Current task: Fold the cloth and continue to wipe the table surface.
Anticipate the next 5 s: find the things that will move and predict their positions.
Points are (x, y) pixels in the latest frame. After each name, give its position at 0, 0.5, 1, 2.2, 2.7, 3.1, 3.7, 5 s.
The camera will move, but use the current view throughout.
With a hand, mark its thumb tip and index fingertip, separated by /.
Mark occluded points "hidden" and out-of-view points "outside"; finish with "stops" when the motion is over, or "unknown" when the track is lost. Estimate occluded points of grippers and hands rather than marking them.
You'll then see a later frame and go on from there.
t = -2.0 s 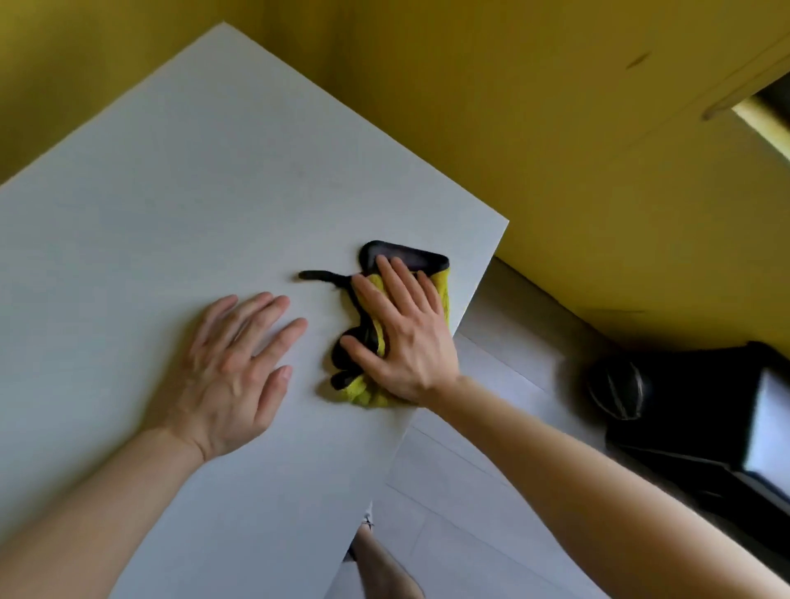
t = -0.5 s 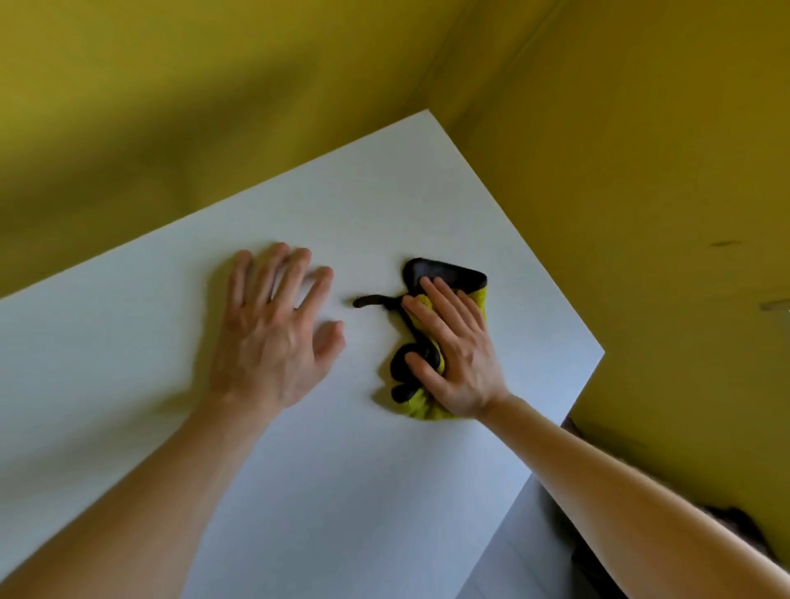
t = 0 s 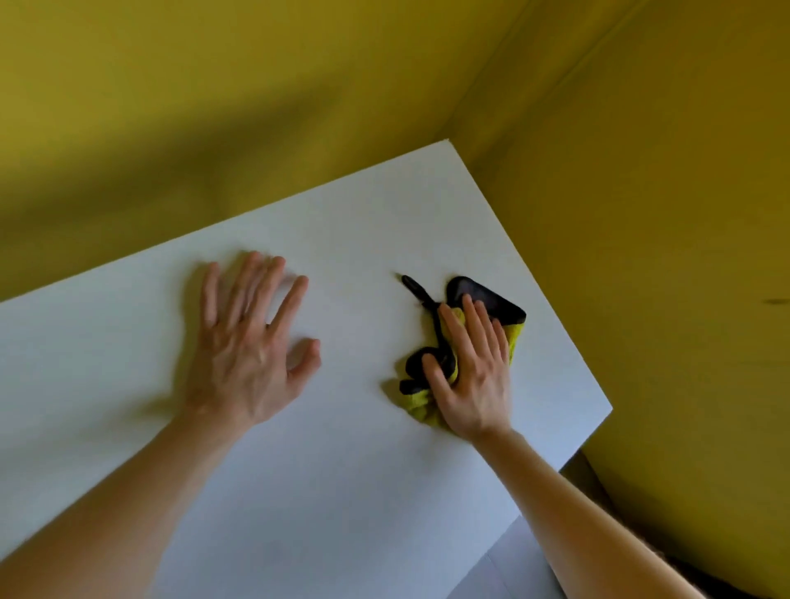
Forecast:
yellow and dark gray cloth: (462, 351) (475, 260) (453, 207) (414, 207) (434, 211) (274, 320) (388, 365) (577, 408)
left hand: (310, 331)/(295, 273) (306, 335)/(292, 276) (308, 335)/(292, 275) (262, 417)/(160, 292) (263, 417)/(158, 292) (261, 418)/(159, 294) (256, 415)/(196, 338) (365, 491)/(377, 372)
right hand: (426, 354)/(446, 304) (443, 257)/(465, 220) (420, 209)/(424, 173) (380, 224)/(392, 162) (404, 219)/(407, 173) (247, 347)/(221, 292) (358, 387)/(348, 333) (533, 416)/(553, 372)

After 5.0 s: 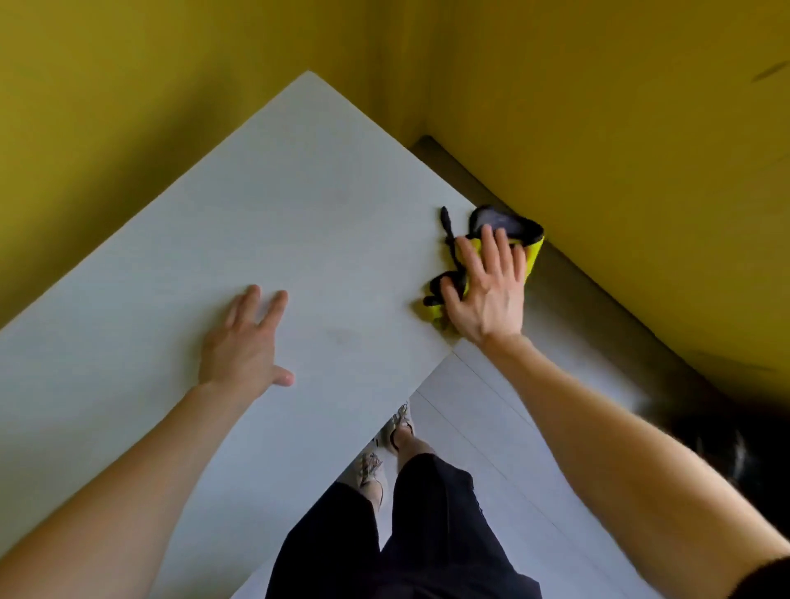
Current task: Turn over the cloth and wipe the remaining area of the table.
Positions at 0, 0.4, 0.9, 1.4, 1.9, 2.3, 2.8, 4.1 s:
yellow and dark gray cloth: (486, 266) (351, 366) (356, 365) (458, 241) (447, 185) (394, 198) (374, 170) (401, 157)
left hand: (300, 374)/(279, 282) (297, 374)/(278, 300) (377, 397)/(337, 383) (422, 237)/(388, 203) (425, 205)/(393, 202) (367, 249)/(328, 179) (364, 247)/(320, 147) (326, 144)/(312, 130)
right hand: (442, 285)/(457, 241) (344, 384)/(351, 329) (377, 368)/(394, 368) (505, 233)/(499, 188) (472, 140)/(460, 122) (386, 180)/(416, 152) (377, 146)/(390, 139) (405, 188)/(387, 122)

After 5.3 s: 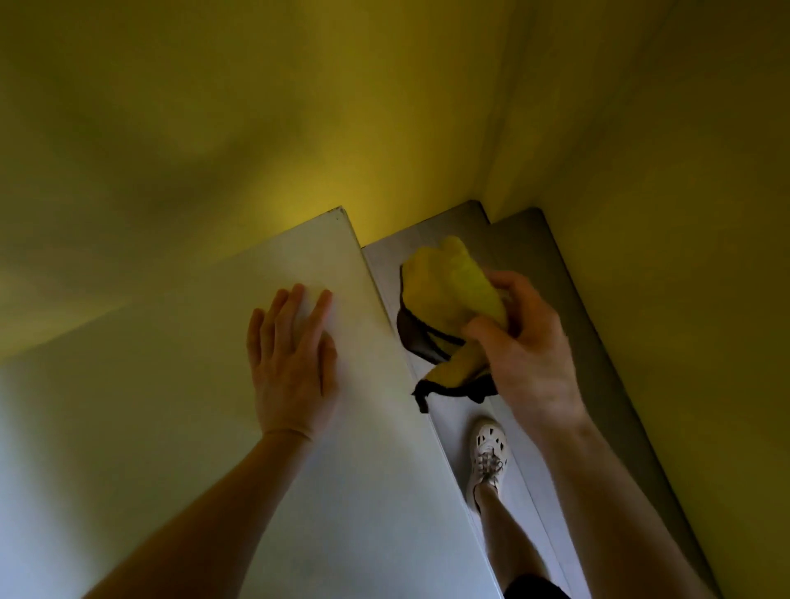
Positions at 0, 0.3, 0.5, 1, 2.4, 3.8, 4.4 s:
yellow and dark gray cloth: (449, 316) (366, 319) (361, 313) (385, 338) (408, 391) (406, 394) (454, 511)
left hand: (322, 331)/(318, 288) (319, 341)/(315, 321) (325, 340)/(301, 308) (333, 339)/(326, 300) (325, 358)/(306, 308) (344, 371)/(347, 349) (352, 563)/(366, 505)
right hand: (462, 318)/(467, 288) (409, 321)/(411, 296) (361, 333)/(393, 277) (394, 359)/(418, 299) (384, 405)/(405, 342) (387, 400)/(407, 351) (430, 515)/(457, 469)

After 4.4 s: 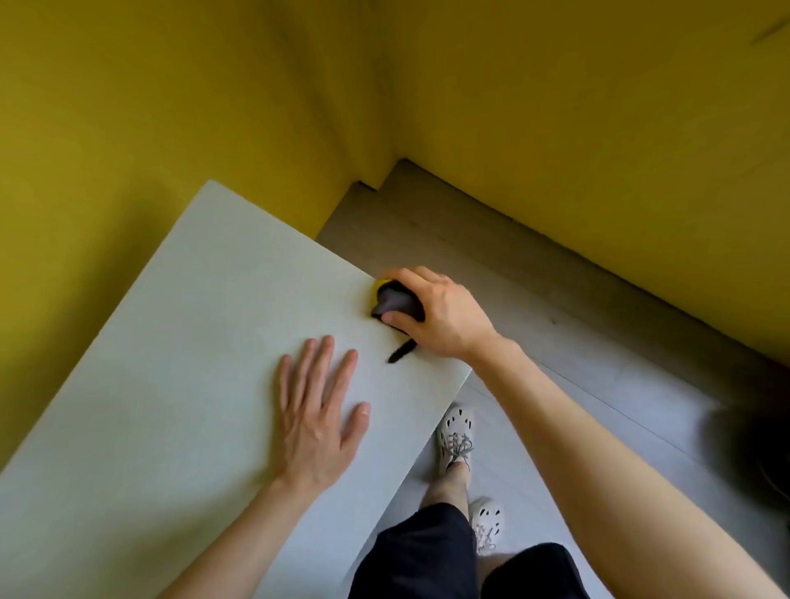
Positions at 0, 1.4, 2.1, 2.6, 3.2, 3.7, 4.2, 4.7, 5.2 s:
yellow and dark gray cloth: (400, 305) (407, 469) (450, 395) (439, 412) (366, 527) (340, 579) outside outside outside
left hand: (360, 396)/(344, 349) (364, 394)/(353, 350) (365, 392)/(357, 347) (369, 392)/(358, 343) (370, 393)/(358, 343) (367, 404)/(361, 368) outside/(241, 589) outside outside
right hand: (383, 316)/(384, 278) (390, 469)/(430, 437) (436, 395)/(485, 371) (422, 419)/(467, 390) (344, 530)/(384, 503) (320, 575)/(358, 553) outside/(339, 583) outside outside

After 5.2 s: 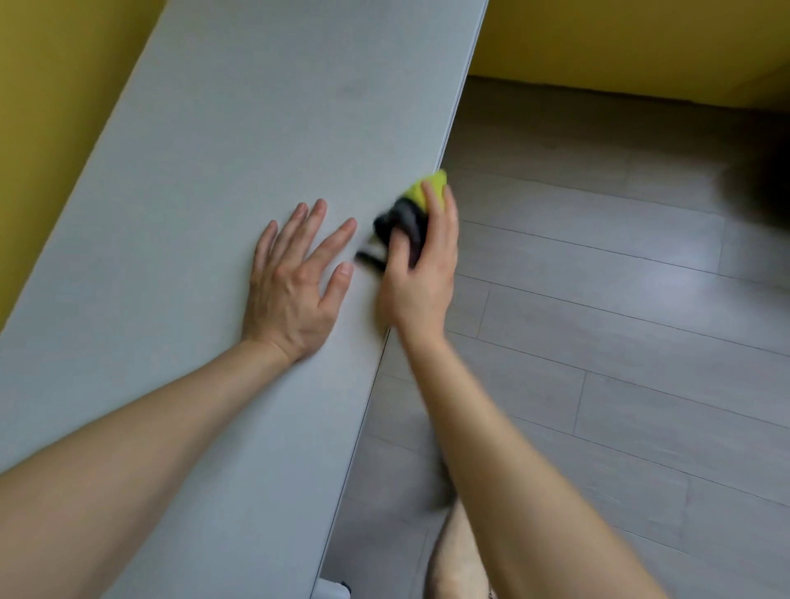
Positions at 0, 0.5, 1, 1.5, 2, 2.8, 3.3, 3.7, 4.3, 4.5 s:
yellow and dark gray cloth: (411, 220) (397, 262) (377, 329) (371, 351) (378, 339) outside (305, 573) outside outside outside
left hand: (344, 258)/(348, 215) (345, 259)/(349, 216) (347, 261)/(351, 217) (271, 522)/(283, 463) (261, 542)/(274, 482) outside/(248, 552) outside outside outside outside
right hand: (399, 231)/(423, 179) (386, 273)/(410, 218) (365, 341)/(389, 287) (359, 363)/(382, 306) (370, 353)/(387, 298) outside/(307, 564) (292, 592)/(316, 530) outside outside outside

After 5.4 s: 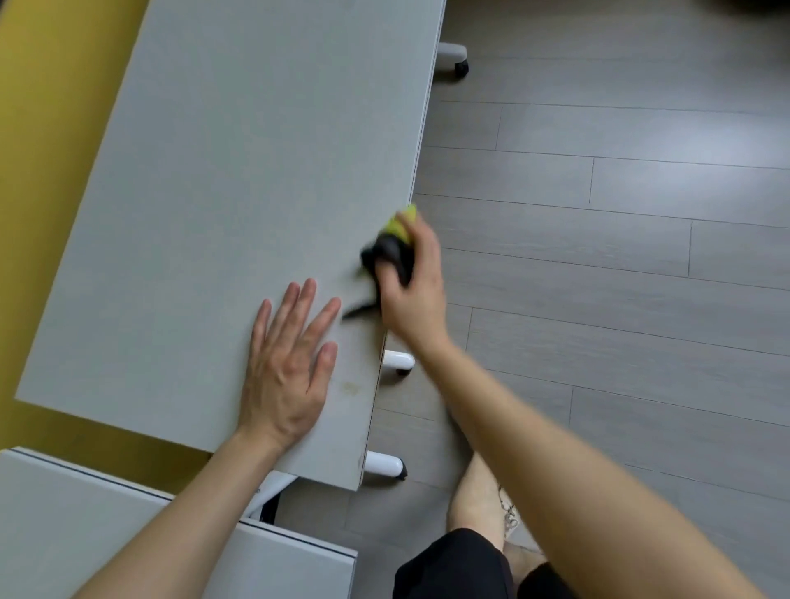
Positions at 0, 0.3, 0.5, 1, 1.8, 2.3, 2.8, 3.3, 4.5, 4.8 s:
yellow and dark gray cloth: (391, 253) (386, 284) (366, 397) (373, 365) (423, 436) (113, 471) (166, 405) (139, 399) (60, 387) (40, 380)
left hand: (325, 338)/(330, 294) (326, 334)/(332, 291) (327, 333)/(331, 290) (328, 332)/(331, 289) (320, 357)/(341, 340) (80, 430)/(126, 382) (195, 389)/(119, 431) (171, 376)/(107, 408) (80, 375)/(32, 394) (57, 371)/(12, 383)
right hand: (379, 262)/(393, 213) (377, 296)/(394, 245) (357, 406)/(369, 357) (365, 380)/(381, 332) (406, 423)/(409, 386) (94, 451)/(73, 413) (96, 311)/(89, 306) (131, 357)/(104, 356) (139, 358)/(98, 342) (141, 353)/(97, 340)

